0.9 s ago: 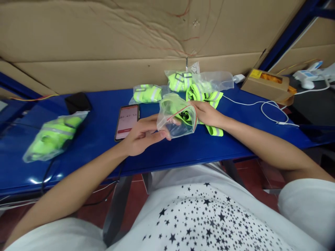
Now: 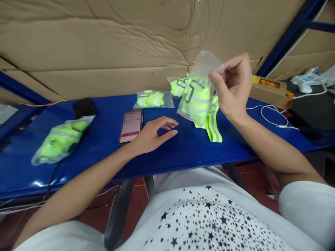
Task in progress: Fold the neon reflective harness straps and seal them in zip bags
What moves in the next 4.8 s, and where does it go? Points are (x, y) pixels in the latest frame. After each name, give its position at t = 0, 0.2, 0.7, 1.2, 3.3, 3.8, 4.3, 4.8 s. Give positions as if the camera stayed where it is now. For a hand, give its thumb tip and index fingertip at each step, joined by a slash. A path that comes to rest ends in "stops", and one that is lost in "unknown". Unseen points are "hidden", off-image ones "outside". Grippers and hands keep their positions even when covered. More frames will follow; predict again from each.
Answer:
clear zip bag: (199, 89) (184, 105) (180, 110) (182, 116) (212, 74) stops
neon reflective harness: (196, 101) (180, 109) (175, 113) (176, 120) (181, 114) (184, 109) (191, 101) (191, 101)
bagged neon harness: (152, 100) (152, 100) (152, 100) (152, 100) hidden (156, 86) (170, 118) (176, 118)
left hand: (177, 133)/(178, 127) (175, 128)/(172, 124) (172, 131)/(169, 112) (171, 129)/(169, 132) unknown
right hand: (208, 73)/(218, 78) (201, 93)/(203, 93) (189, 107)/(195, 99) (193, 114)/(187, 110) (180, 129)/(172, 117) (183, 120)/(177, 111) (184, 112)/(187, 118) (186, 120)/(185, 121)

